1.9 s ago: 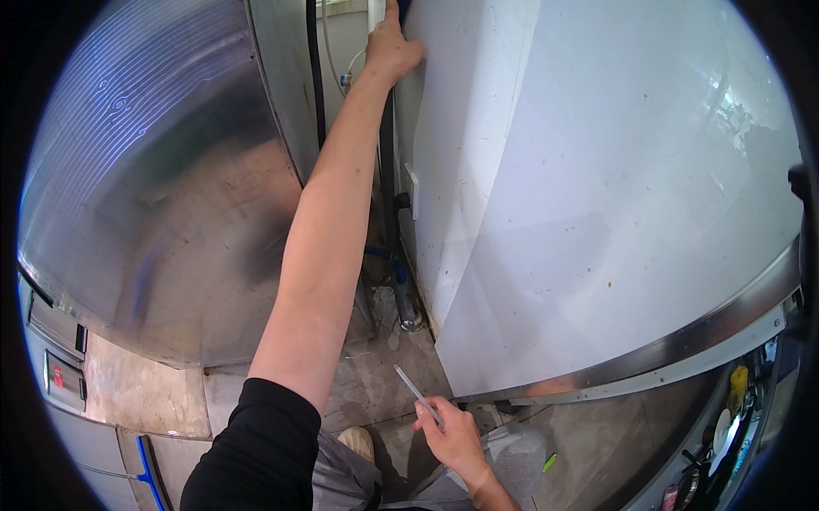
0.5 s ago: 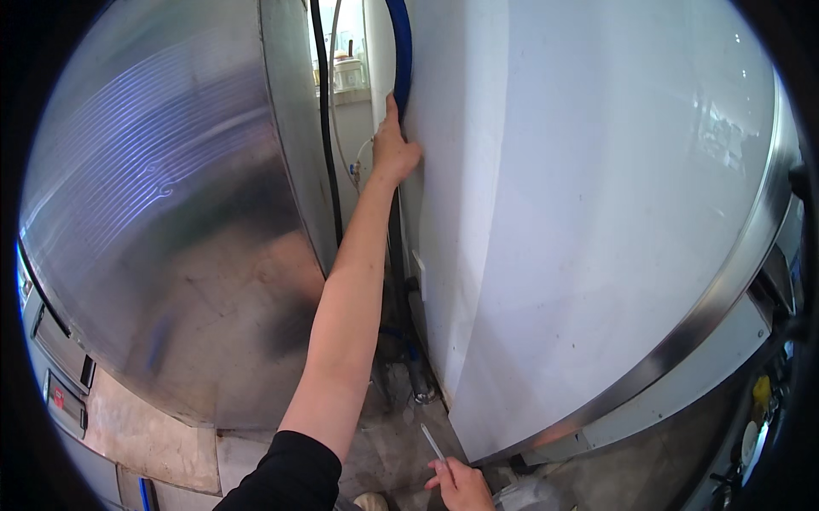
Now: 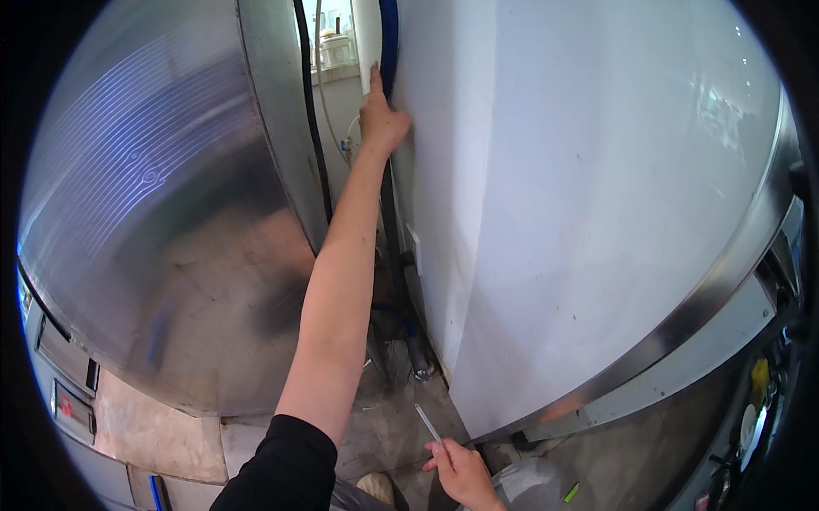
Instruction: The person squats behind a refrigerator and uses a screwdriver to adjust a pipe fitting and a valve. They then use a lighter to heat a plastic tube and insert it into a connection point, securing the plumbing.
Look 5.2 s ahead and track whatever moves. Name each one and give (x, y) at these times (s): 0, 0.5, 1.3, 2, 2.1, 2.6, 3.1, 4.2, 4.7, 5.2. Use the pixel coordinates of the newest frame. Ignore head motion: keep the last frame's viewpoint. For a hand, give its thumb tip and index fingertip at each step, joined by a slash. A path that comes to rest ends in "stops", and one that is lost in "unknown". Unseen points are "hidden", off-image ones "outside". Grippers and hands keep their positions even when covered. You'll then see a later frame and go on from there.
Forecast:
translucent plastic tube: (431, 429) (433, 429) (452, 439) (470, 450) (467, 455) (486, 458) (490, 460) stops
left hand: (398, 113)/(369, 66) (395, 114)/(367, 79) (443, 298)/(446, 306) (434, 412)/(429, 414) (441, 416)/(439, 421) (435, 382)/(432, 380) (435, 359)/(415, 356) (429, 367)/(418, 355) (431, 365)/(413, 353) (428, 370)/(411, 357)
right hand: (440, 446)/(434, 449) (440, 447)/(434, 449) (452, 460)/(451, 451) (480, 472)/(476, 462) (478, 475)/(473, 466) (493, 481)/(485, 474) (495, 484)/(490, 478) (504, 489)/(499, 481) stops

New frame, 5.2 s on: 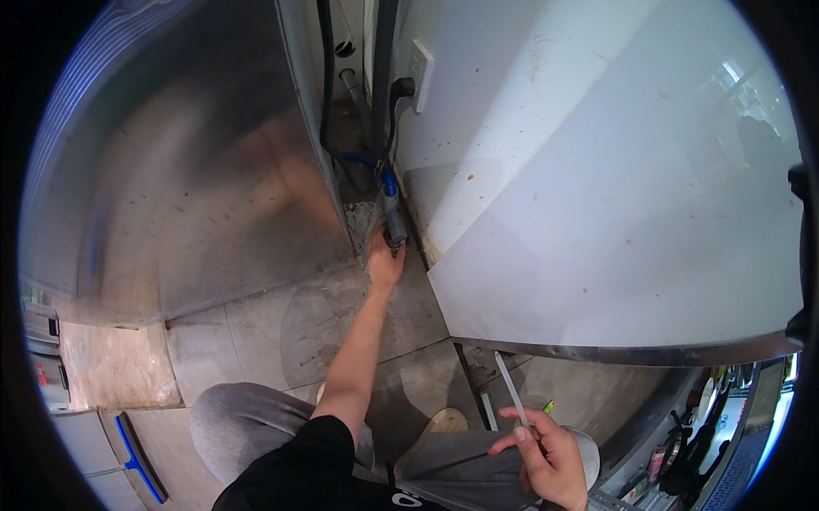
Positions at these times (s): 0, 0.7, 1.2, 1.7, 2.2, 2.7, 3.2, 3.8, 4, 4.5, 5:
translucent plastic tube: (513, 392) (497, 405) (475, 411) (511, 371) (515, 363) (531, 345) (527, 362) (525, 358) (524, 356) (531, 357) (537, 359)
left hand: (402, 243)/(383, 225) (415, 295)/(411, 293) (430, 326)/(435, 328) (420, 303)/(436, 307) (537, 404)/(554, 394) outside outside outside unknown
right hand: (522, 431)/(511, 414) (511, 447)/(495, 427) (501, 449)/(485, 427) (537, 412)/(503, 418) (524, 413)/(495, 420) (535, 400)/(504, 405) (539, 409)/(508, 417) unknown

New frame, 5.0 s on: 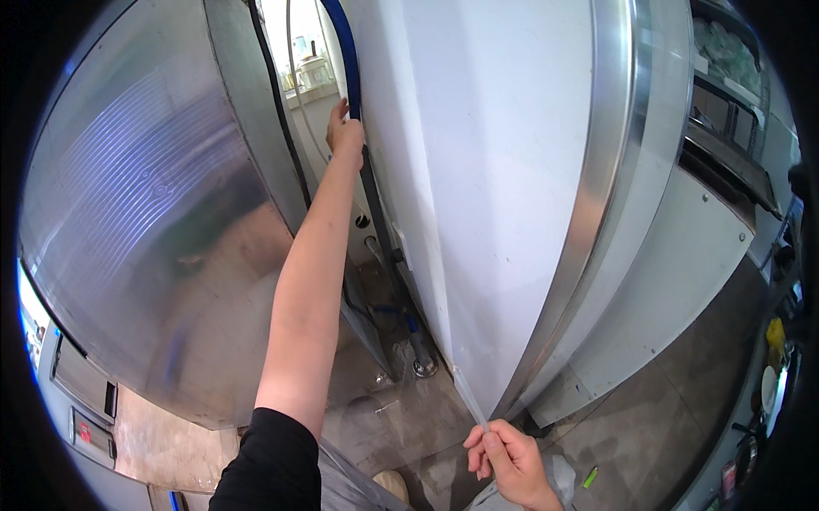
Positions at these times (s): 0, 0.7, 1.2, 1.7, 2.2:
translucent plastic tube: (471, 400) (485, 415) (447, 405) (433, 404) (472, 439)
green lighter: (590, 477) (590, 477) (590, 477) (623, 450) (602, 461)
left hand: (352, 126)/(344, 100) (359, 152)/(346, 136) (349, 316)/(372, 299) (461, 436)/(472, 437) (435, 439)/(446, 434)
right hand: (490, 435)/(474, 446) (504, 447)/(486, 458) (477, 433)/(460, 439) (594, 451)/(592, 447) (596, 458)/(593, 462)

